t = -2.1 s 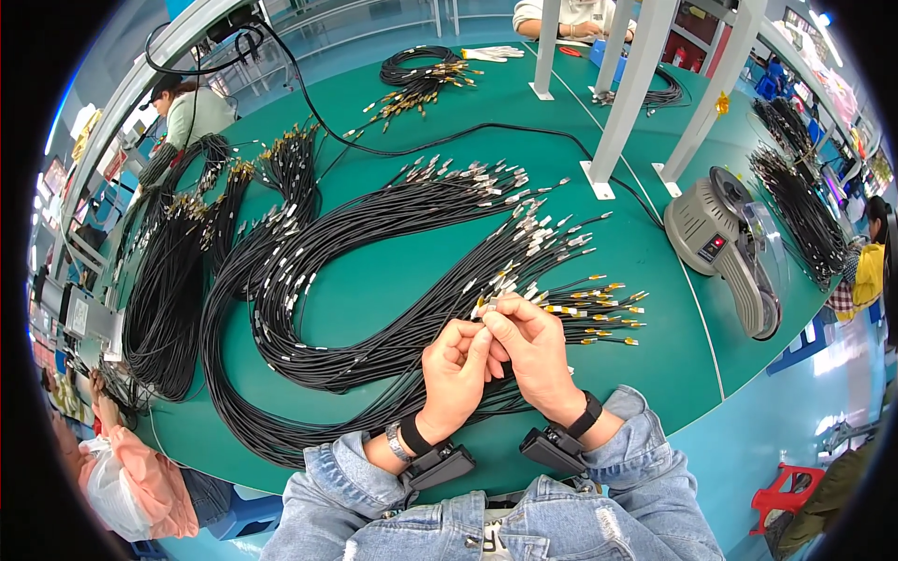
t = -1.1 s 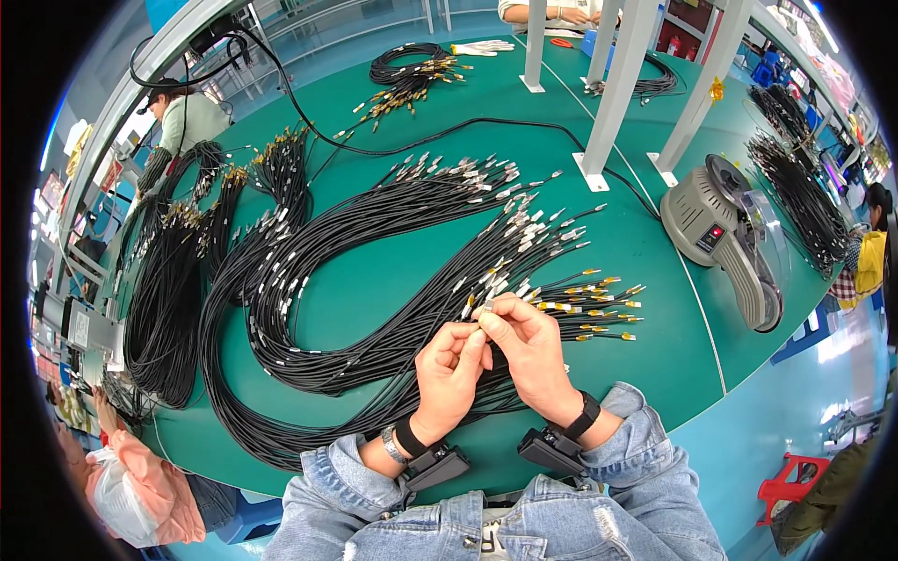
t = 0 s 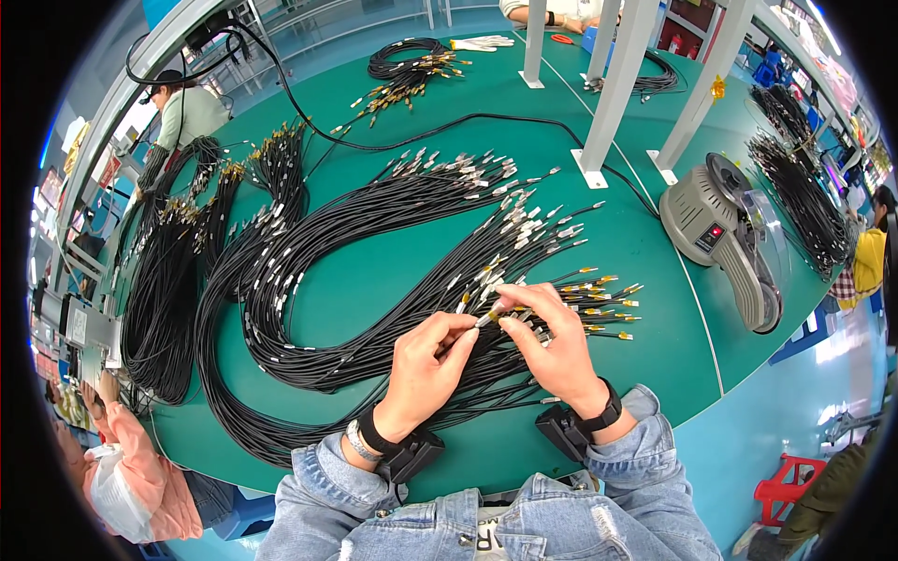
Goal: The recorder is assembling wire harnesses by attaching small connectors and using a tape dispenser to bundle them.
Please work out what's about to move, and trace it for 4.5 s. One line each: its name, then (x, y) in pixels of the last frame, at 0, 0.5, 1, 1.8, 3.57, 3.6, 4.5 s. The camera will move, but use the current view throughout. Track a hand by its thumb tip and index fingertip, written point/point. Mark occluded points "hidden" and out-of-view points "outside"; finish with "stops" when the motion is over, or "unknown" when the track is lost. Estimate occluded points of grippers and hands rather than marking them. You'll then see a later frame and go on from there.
single black cable with connector: (474, 325) (483, 334) (485, 335) (484, 334) (492, 347) (491, 347) hidden
left hand: (469, 334)/(469, 323) (484, 339)/(484, 327) (488, 341)/(486, 329) (485, 341)/(485, 328) (473, 347)/(476, 332) (466, 339)/(467, 326) (453, 332)/(449, 326)
right hand: (509, 319)/(505, 295) (508, 322)/(500, 316) (506, 324)/(498, 320) (504, 325)/(496, 321) (506, 338)/(506, 336) (507, 342)/(508, 339) (506, 323)/(503, 314)

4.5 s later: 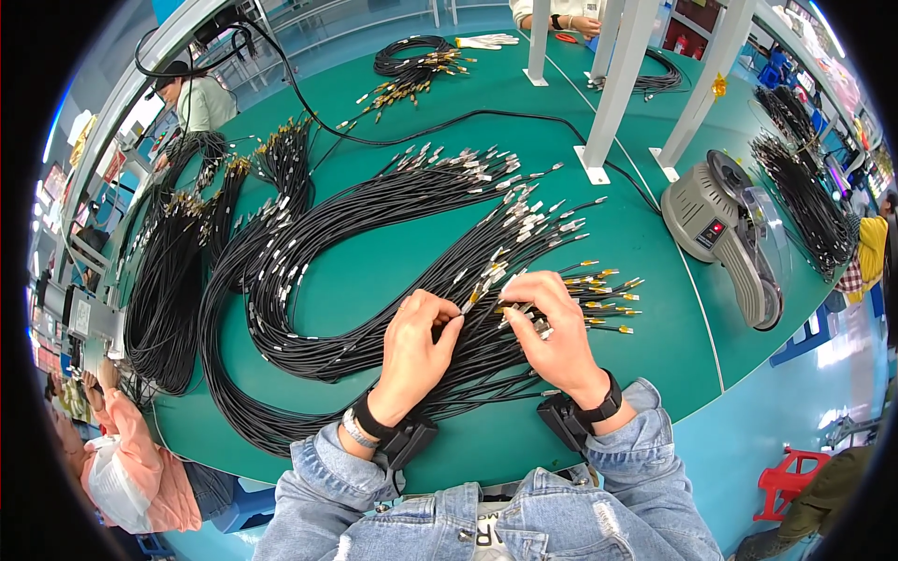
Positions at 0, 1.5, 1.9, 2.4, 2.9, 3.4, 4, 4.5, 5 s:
single black cable with connector: (460, 314) (486, 338) (486, 339) (488, 339) (491, 335) (492, 335) (491, 335) (501, 347) hidden
left hand: (456, 322)/(452, 316) (490, 344)/(484, 336) (490, 346)/(483, 337) (490, 345)/(487, 335) (493, 341)/(486, 331) (495, 339)/(490, 329) (496, 338)/(489, 331) (472, 328)/(469, 310) (462, 328)/(457, 317)
right hand: (507, 313)/(505, 304) (505, 328)/(507, 330) (505, 328)/(508, 331) (503, 331)/(507, 336) (504, 324)/(509, 328) (504, 324)/(510, 334) (501, 327)/(509, 337) (520, 337)/(531, 338) (532, 300)/(533, 296)

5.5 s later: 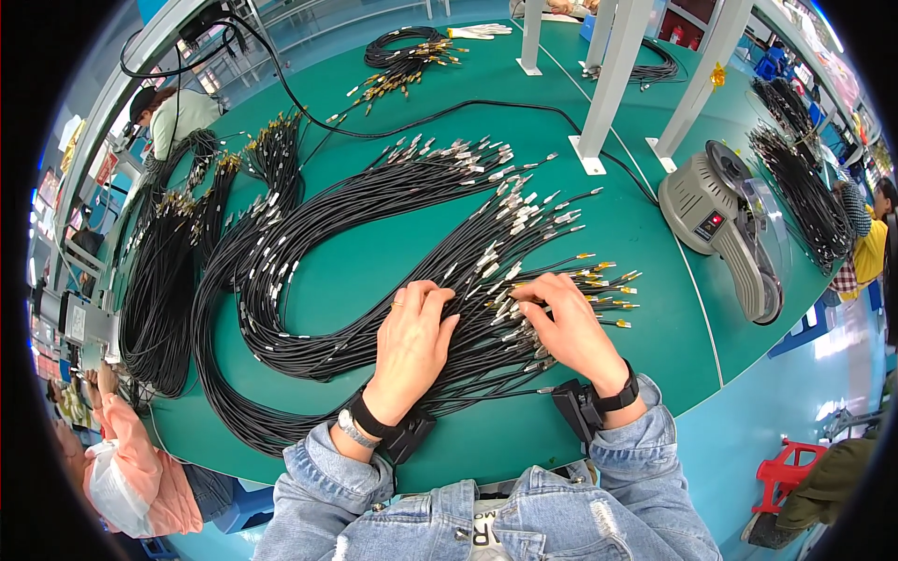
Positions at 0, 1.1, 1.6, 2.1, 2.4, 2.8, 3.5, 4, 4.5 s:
bundle of black cables with silver connectors: (261, 428) (286, 444) (283, 443) stops
left hand: (457, 317)/(450, 301) (432, 430)/(423, 395) (443, 409)/(435, 375) (510, 384)/(508, 375) (509, 381)/(508, 378) (522, 382)/(522, 370) (520, 380)/(522, 370) (493, 352)/(498, 335) (521, 380)/(525, 363)
right hand: (529, 302)/(524, 291) (573, 340)/(567, 331) (564, 364)/(556, 363) (572, 350)/(567, 348) (550, 367)/(543, 375) (545, 369)/(542, 379) (541, 370)/(539, 379) (565, 365)/(562, 355) (579, 358)/(570, 356)

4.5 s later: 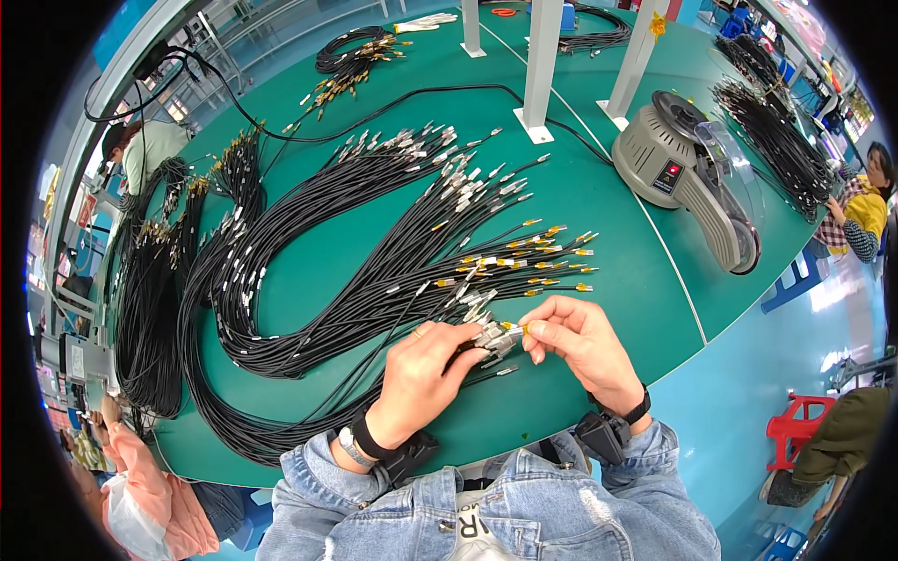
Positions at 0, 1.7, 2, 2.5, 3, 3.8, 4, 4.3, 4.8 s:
left hand: (478, 355)/(477, 337) (489, 346)/(495, 331) (488, 348)/(493, 330) (489, 342)/(491, 329) (491, 340)/(494, 328) (467, 366)/(457, 328) (431, 377)/(410, 328) (418, 417)/(394, 364) (368, 385)/(369, 372)
right hand: (533, 326)/(525, 326) (512, 330)/(515, 346) (509, 331)/(510, 348) (505, 327)/(510, 345) (505, 328)/(510, 344) (521, 344)/(522, 359) (529, 356)/(528, 367) (540, 345)/(542, 353) (516, 361)/(518, 361)

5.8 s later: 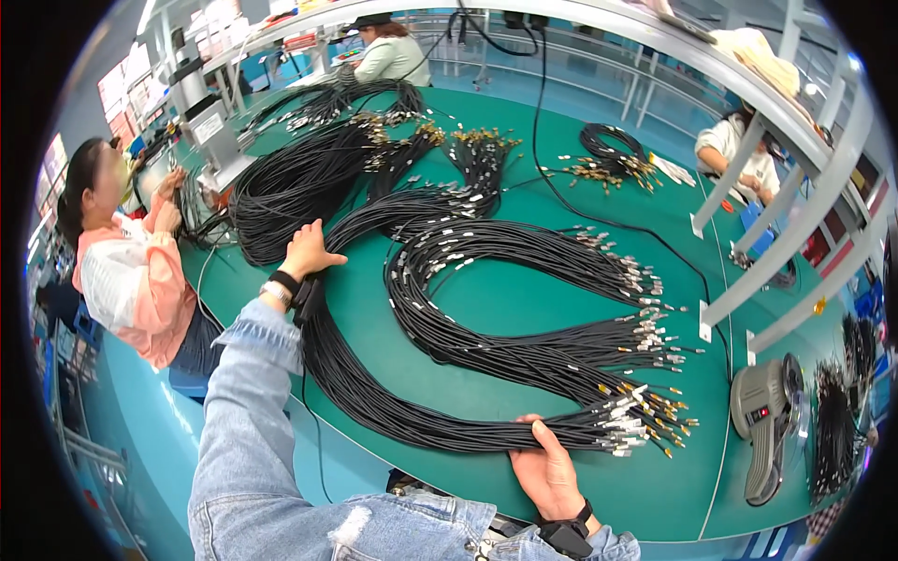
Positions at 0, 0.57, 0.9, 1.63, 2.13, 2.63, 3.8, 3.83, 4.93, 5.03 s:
bundle of black cables with silver connectors: (344, 386) (311, 365) (251, 315) (206, 268) (206, 243) (209, 243) (220, 237) (221, 235) (323, 255) (323, 255)
left hand: (341, 255)/(317, 221) (350, 241)/(345, 237) (295, 186)/(289, 184) (241, 116)/(235, 104) (264, 178)/(268, 165) (275, 175)/(273, 149) (304, 282)/(312, 243) (305, 284)/(314, 242) (459, 370)/(479, 322) (497, 382)/(524, 334)
right hand: (536, 427)/(530, 421) (542, 428)/(538, 420) (511, 428)/(510, 411) (341, 299)/(325, 301) (311, 296)/(302, 300) (328, 280)/(307, 293) (384, 394)/(389, 390) (412, 408)/(415, 403) (750, 491)/(758, 486) (771, 503)/(780, 500)

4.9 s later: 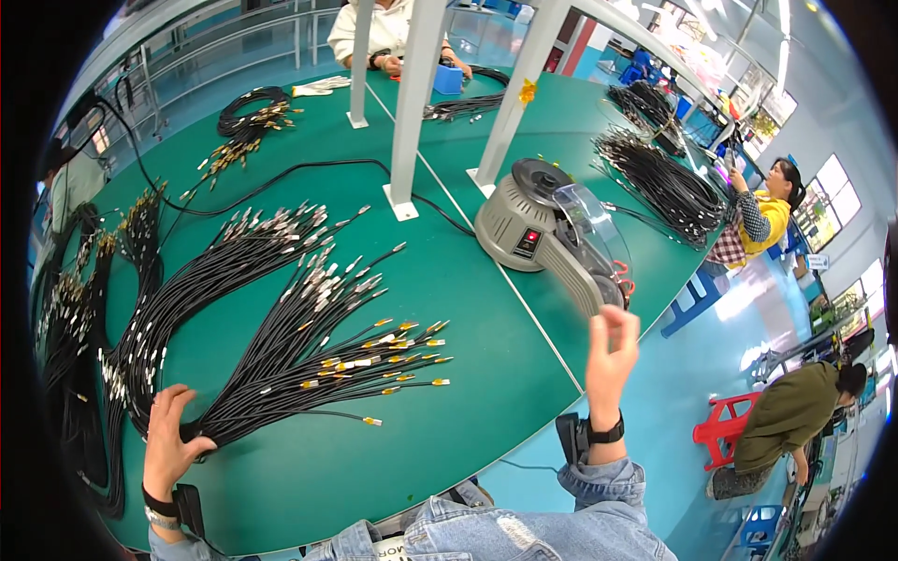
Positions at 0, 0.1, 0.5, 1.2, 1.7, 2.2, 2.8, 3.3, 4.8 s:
gray carousel tape dispenser: (547, 231) (547, 231) (550, 235) (511, 242) (494, 222) (512, 231) (517, 238) (492, 225) (494, 209)
left hand: (215, 446)/(189, 397) (230, 440)/(208, 385) (429, 436)/(440, 373) (461, 320)/(426, 252) (412, 268)/(370, 235) (426, 206)/(415, 200) (461, 169)/(460, 182) (446, 156)/(451, 168) (187, 482)/(184, 451)
right hand: (600, 320)/(606, 307) (642, 310)/(653, 298) (620, 308)/(616, 291) (501, 338)/(511, 296) (570, 199)/(554, 195) (594, 232)/(575, 227) (562, 280)/(573, 261) (523, 265)/(547, 248) (516, 223)/(514, 229)

